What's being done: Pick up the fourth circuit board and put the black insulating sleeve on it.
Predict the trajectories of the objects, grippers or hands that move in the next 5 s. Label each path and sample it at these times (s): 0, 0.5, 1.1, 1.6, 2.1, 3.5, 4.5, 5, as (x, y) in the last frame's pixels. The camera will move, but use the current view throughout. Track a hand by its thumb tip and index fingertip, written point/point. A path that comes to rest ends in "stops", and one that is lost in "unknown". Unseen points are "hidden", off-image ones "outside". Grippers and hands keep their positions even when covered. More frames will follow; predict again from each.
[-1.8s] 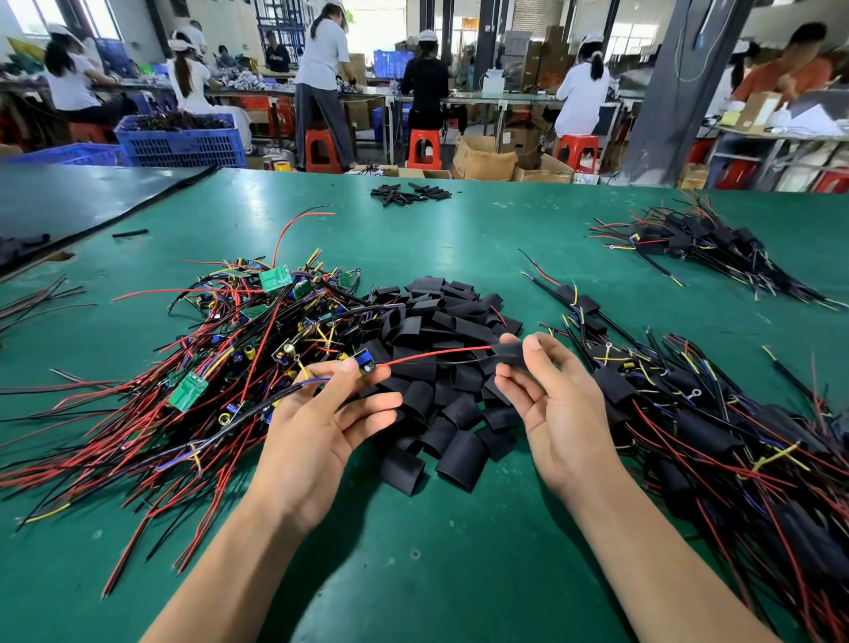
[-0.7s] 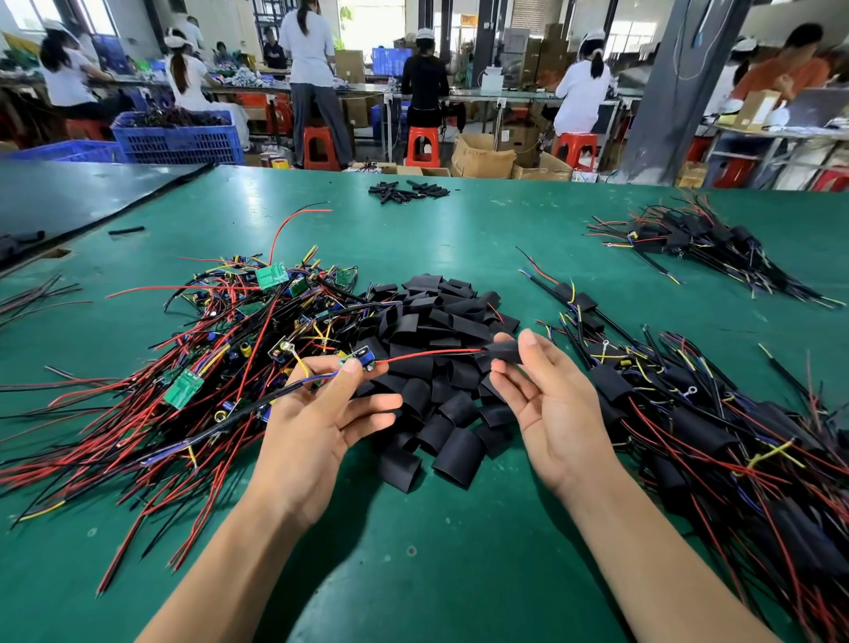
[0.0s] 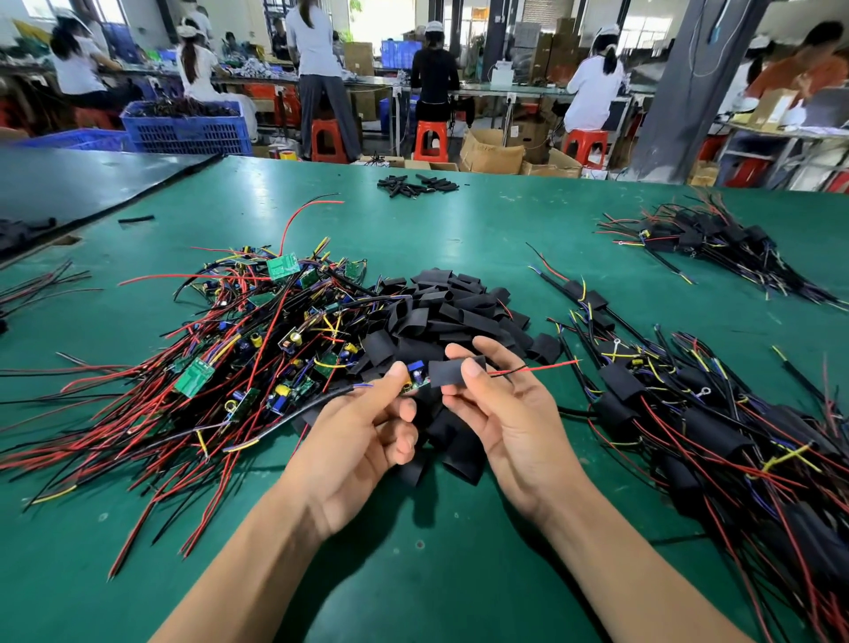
small circuit board with wires: (415, 375) (412, 382) (415, 383) (424, 377) (425, 378) (432, 384) (433, 396) (607, 358)
black insulating sleeve: (450, 373) (451, 370) (452, 376) (468, 380) (468, 376) (446, 384) (439, 396) (608, 361)
left hand: (408, 366)/(404, 392) (406, 369)/(418, 401) (411, 371)/(415, 407) (419, 388)/(426, 382) (416, 386)/(423, 379) (417, 393)/(423, 380) (405, 389)/(417, 398) (386, 381)/(395, 382)
right hand: (465, 369)/(469, 340) (463, 371)/(464, 337) (451, 364)/(445, 364) (442, 381)/(442, 369) (444, 388)/(440, 362) (424, 400)/(425, 375) (427, 391)/(417, 406) (626, 348)/(573, 361)

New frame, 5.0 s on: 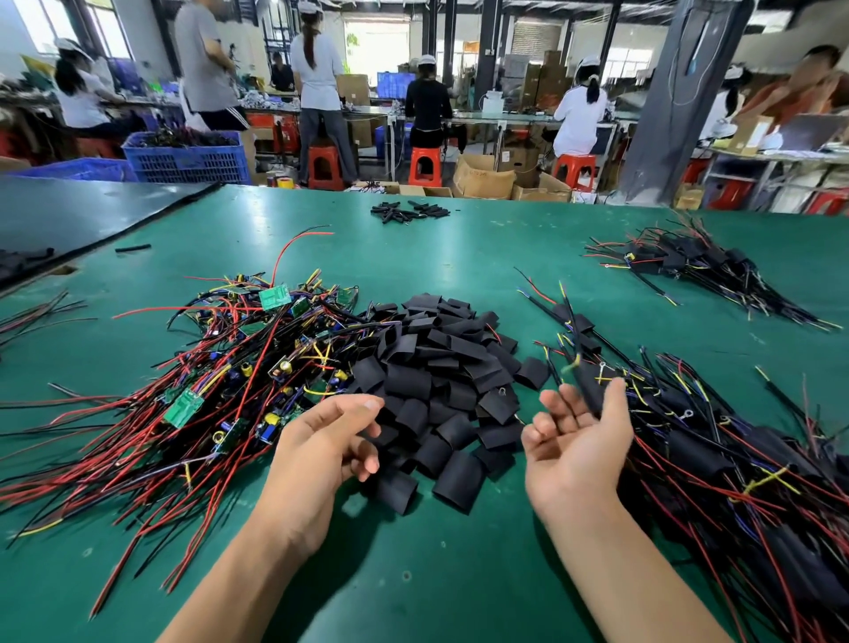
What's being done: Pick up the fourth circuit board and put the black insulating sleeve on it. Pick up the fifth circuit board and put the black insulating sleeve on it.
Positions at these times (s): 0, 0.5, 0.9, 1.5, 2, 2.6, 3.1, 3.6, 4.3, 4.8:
black insulating sleeve: (590, 386) (577, 400) stops
small circuit board with wires: hidden hidden (311, 328) (367, 223) (424, 379) (435, 383) (403, 397) (381, 401) (342, 384) (331, 371)
left hand: (373, 409)/(382, 409) (351, 398)/(353, 408) (344, 422)/(359, 420) (360, 399)/(360, 416) (377, 392)/(387, 414) (406, 423)/(415, 392) (366, 385)/(390, 393) (365, 390)/(370, 392) (335, 372)/(342, 375) (324, 372)/(339, 368)
right hand: (607, 373)/(556, 386) (415, 413)/(409, 432) (288, 331)/(276, 312) (365, 224)/(369, 214) (435, 378)/(413, 377) (439, 386)/(419, 371) (415, 408)/(399, 393) (466, 394)/(458, 380) (432, 410)/(450, 388) (406, 402)/(418, 370)

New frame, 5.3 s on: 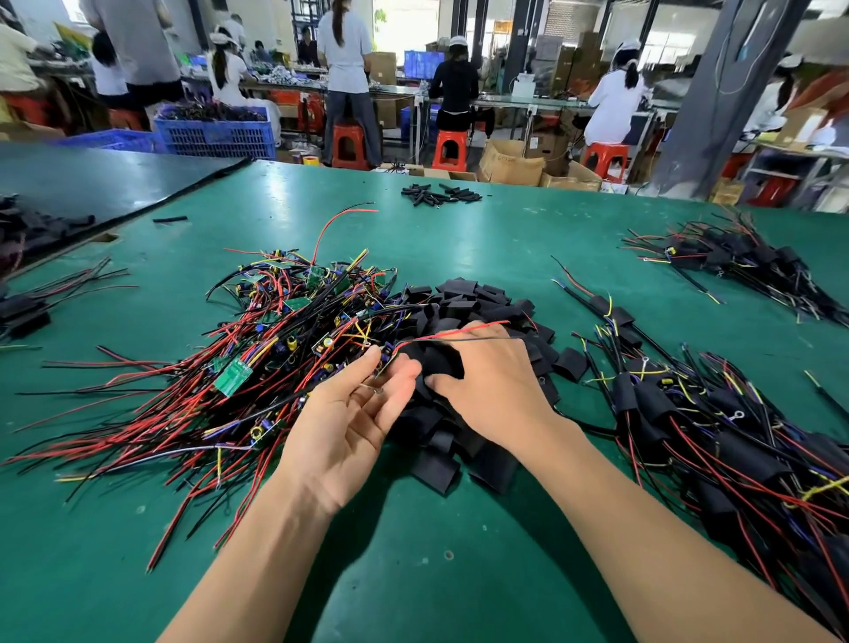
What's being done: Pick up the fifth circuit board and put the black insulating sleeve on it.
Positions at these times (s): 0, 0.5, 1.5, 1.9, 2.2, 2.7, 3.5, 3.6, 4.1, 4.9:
small circuit board with wires: (382, 358) (389, 370) (382, 361) (391, 367) (459, 387) (456, 388) (464, 385) (462, 386) (464, 388) (457, 390)
black insulating sleeve: (439, 361) (535, 365) (534, 368) (526, 373) (516, 378) (500, 382) (477, 383) (475, 383) (477, 386) (467, 390)
left hand: (382, 353)/(399, 362) (398, 374)/(396, 369) (385, 365)/(386, 362) (403, 368)/(398, 365) (441, 384)/(465, 374) (439, 386)/(442, 381) (441, 382)/(439, 388) (440, 383)/(440, 389) (448, 392)/(454, 386) (442, 386)/(440, 392)
right hand: (425, 372)/(431, 335) (515, 369)/(522, 358) (535, 364)/(530, 365) (516, 373)/(515, 369) (506, 378)/(511, 372) (491, 390)/(494, 379) (510, 365)/(483, 362) (505, 372)/(477, 366) (501, 377)/(482, 362) (484, 387)/(475, 377)

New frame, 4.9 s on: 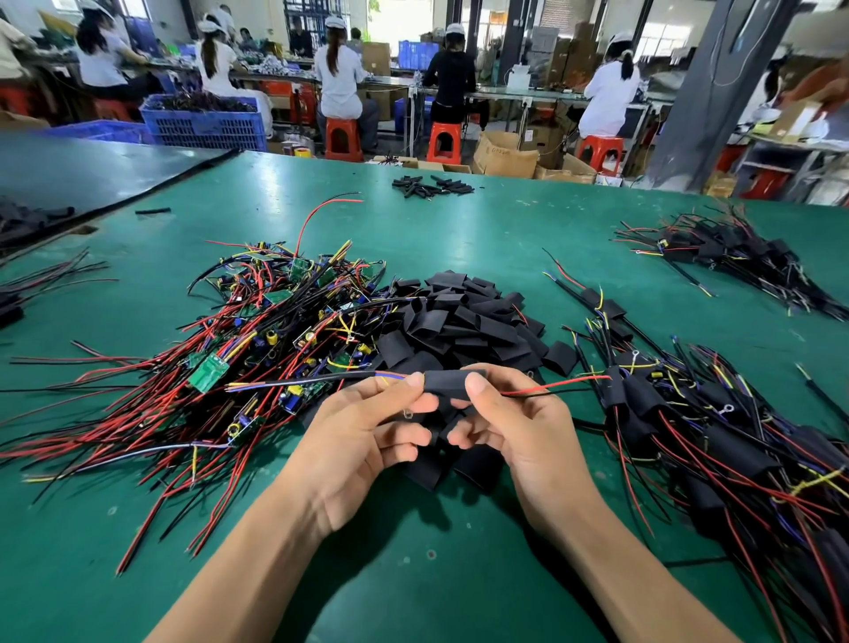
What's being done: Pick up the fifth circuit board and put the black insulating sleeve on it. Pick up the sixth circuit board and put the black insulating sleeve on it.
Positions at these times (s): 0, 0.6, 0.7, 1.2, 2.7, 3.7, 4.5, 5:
small circuit board with wires: hidden hidden hidden hidden hidden (328, 419) (351, 415) (393, 416)
left hand: (424, 381)/(423, 387) (420, 386)/(426, 384) (420, 387)/(429, 380) (427, 398)/(435, 388) (327, 365)/(322, 343) (392, 368)/(409, 361) (467, 428)/(474, 343) (451, 410)/(456, 375)
right hand: (468, 382)/(459, 371) (464, 384)/(451, 355) (466, 382)/(454, 353) (454, 389)/(434, 430) (509, 370)/(490, 391) (486, 379)/(476, 389) (485, 377)/(473, 350) (525, 352)/(516, 326)

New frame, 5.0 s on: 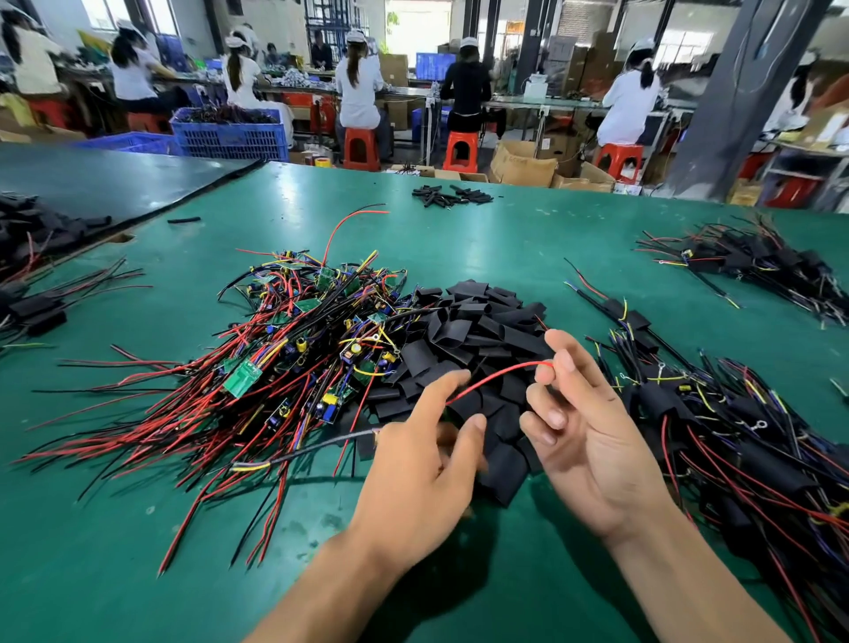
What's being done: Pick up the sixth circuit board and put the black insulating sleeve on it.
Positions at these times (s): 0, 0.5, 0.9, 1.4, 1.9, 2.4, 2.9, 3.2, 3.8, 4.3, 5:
small circuit board with wires: (422, 424) hidden hidden hidden (441, 402) (491, 394) (518, 375) (539, 384) (607, 375) (531, 408) (515, 370)
left hand: (479, 420)/(485, 385) (457, 403)/(474, 382) (452, 397)/(483, 384) (487, 430)/(521, 392) (505, 437)/(492, 469) (460, 397)/(485, 379) (477, 387)/(480, 366) (444, 373)/(479, 381) (337, 339)/(378, 351) (485, 396)/(526, 435) (436, 375)/(478, 363)
right hand: (554, 363)/(545, 338) (546, 386)/(456, 380) (488, 423)/(449, 386) (511, 386)/(482, 381) (513, 372)/(480, 369) (545, 361)/(522, 354) (578, 358)/(557, 363) (545, 358)/(514, 372) (585, 346)/(585, 361) (512, 367)/(484, 355) (524, 371)/(508, 354)

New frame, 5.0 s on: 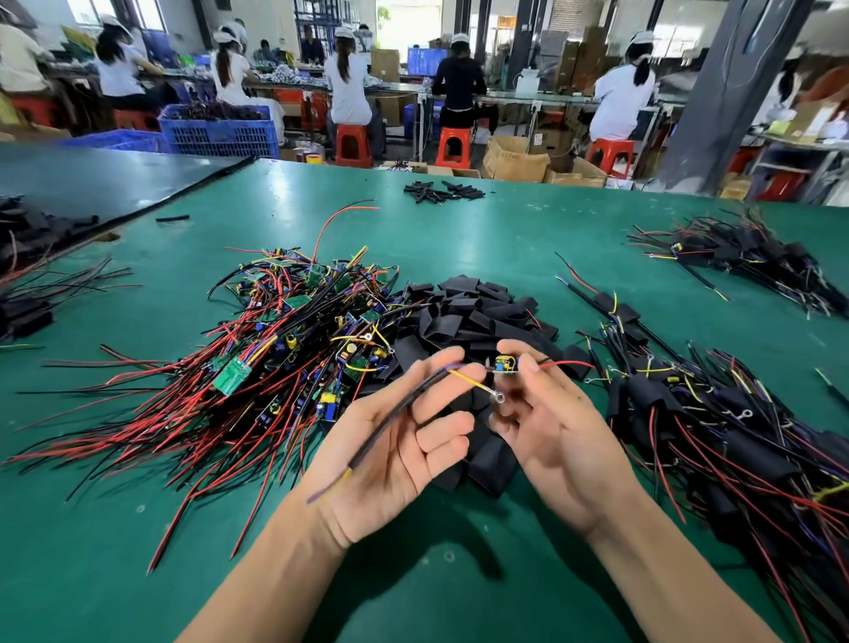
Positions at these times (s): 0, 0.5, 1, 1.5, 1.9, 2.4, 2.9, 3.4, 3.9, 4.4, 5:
small circuit board with wires: (504, 363) (456, 381) (415, 384) (456, 425) (444, 439) (433, 434) (463, 396) (416, 382) (409, 376) (399, 370) (396, 369)
black insulating sleeve: hidden hidden (491, 456) (492, 392) (471, 392) (480, 389) (552, 345) (579, 346) (576, 342) (574, 340) (567, 344)
left hand: (425, 370)/(468, 357) (442, 383)/(451, 373) (396, 368)/(408, 368) (467, 407)/(460, 392) (460, 406)/(460, 418) (470, 403)/(459, 432) (474, 410)/(475, 393) (428, 388)/(425, 375) (419, 386)/(419, 366) (409, 379)/(409, 362) (409, 375)/(407, 360)
right hand: (513, 365)/(496, 348) (457, 414)/(459, 362) (467, 488)/(464, 405) (466, 417)/(488, 360) (463, 429)/(476, 364) (490, 398)/(462, 369) (562, 354)/(551, 357) (588, 350)/(584, 350) (589, 344)/(576, 349) (586, 344)/(575, 355) (575, 347)/(555, 357)

